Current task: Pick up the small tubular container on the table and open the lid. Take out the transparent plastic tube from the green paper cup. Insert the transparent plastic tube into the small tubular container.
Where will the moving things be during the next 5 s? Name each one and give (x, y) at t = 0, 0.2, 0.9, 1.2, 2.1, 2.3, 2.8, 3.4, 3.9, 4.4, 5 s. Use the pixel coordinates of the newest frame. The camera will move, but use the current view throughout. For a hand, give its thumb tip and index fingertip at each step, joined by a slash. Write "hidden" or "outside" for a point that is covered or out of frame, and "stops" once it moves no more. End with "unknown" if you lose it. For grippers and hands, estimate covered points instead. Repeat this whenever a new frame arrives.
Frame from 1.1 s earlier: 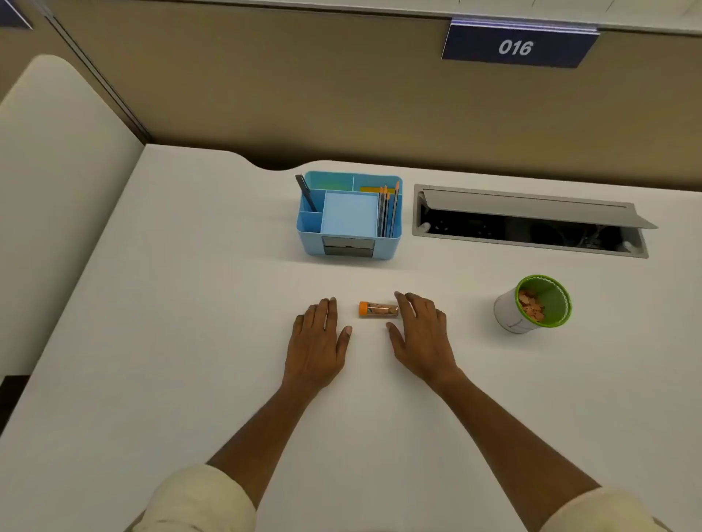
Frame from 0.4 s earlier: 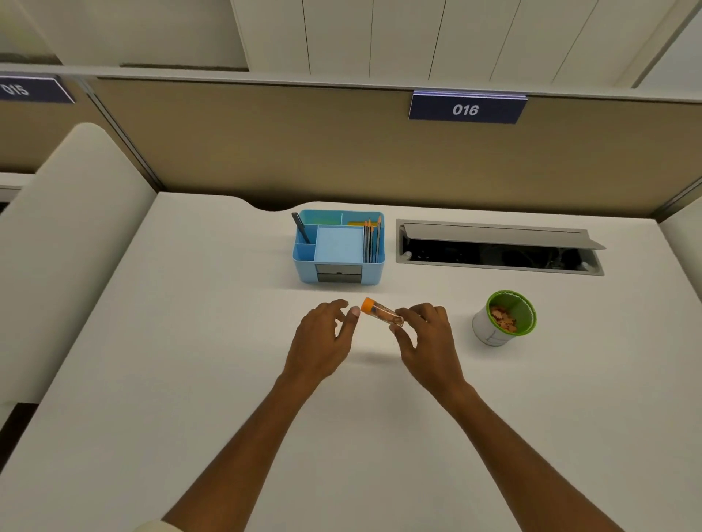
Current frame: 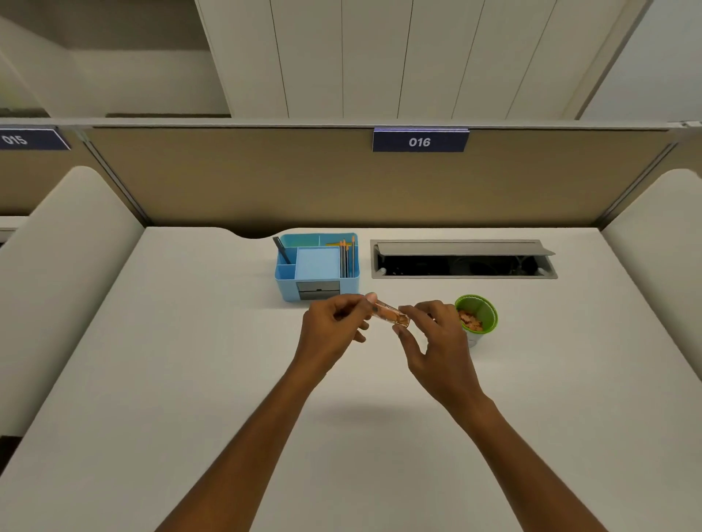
small transparent plastic tube: (392, 315) (417, 331) (438, 350) (448, 359) (494, 312) (496, 317) (492, 315) (498, 309) (441, 307) (382, 332) (353, 366)
orange sharpener cap: (370, 305) (379, 311) (418, 338) (438, 351) (405, 320) (400, 320) (393, 319) (388, 315) (356, 306) (344, 332) (324, 368)
left hand: (370, 295)/(374, 300) (394, 308)/(397, 309) (436, 339)/(438, 336) (433, 332)/(443, 341) (397, 313)/(408, 312) (390, 314)/(402, 313) (385, 313)/(395, 312) (380, 310)/(388, 308) (349, 303)/(355, 298) (335, 330)/(342, 317) (319, 356)/(328, 347)
right hand: (400, 331)/(404, 310) (398, 342)/(407, 302) (428, 354)/(423, 348) (425, 356)/(430, 329) (490, 321)/(498, 301) (495, 322)/(518, 292) (496, 322)/(499, 296) (499, 316)/(507, 303) (443, 323)/(450, 301) (388, 344)/(386, 317) (360, 376)/(355, 347)

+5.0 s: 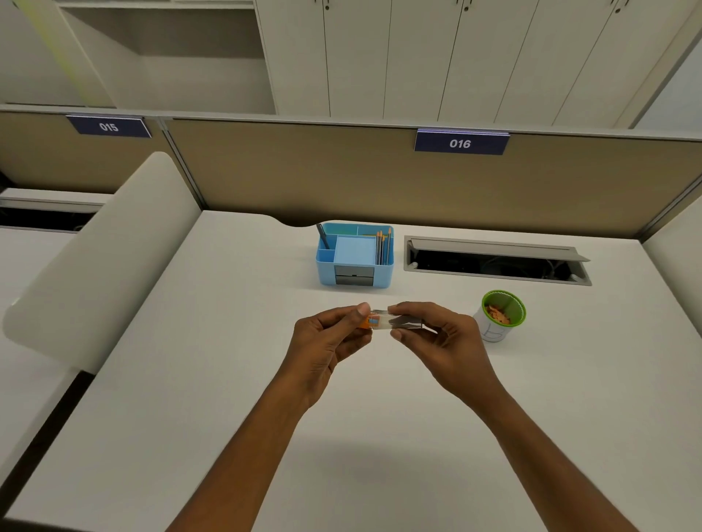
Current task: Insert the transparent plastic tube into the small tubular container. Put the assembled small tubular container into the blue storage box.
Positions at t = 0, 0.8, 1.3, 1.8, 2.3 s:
small transparent plastic tube: (392, 321) (394, 317) (388, 282) (378, 256) (361, 248)
orange sharpener cap: (366, 321) (370, 316) (366, 281) (359, 254) (346, 246)
left hand: (364, 308)/(370, 305) (369, 304)/(375, 305) (366, 271)/(367, 270) (341, 263)/(339, 266) (342, 301)/(326, 286)
right hand: (396, 332)/(394, 307) (388, 327)/(389, 302) (400, 290)/(404, 265) (390, 263)/(388, 251) (370, 253)/(373, 243)

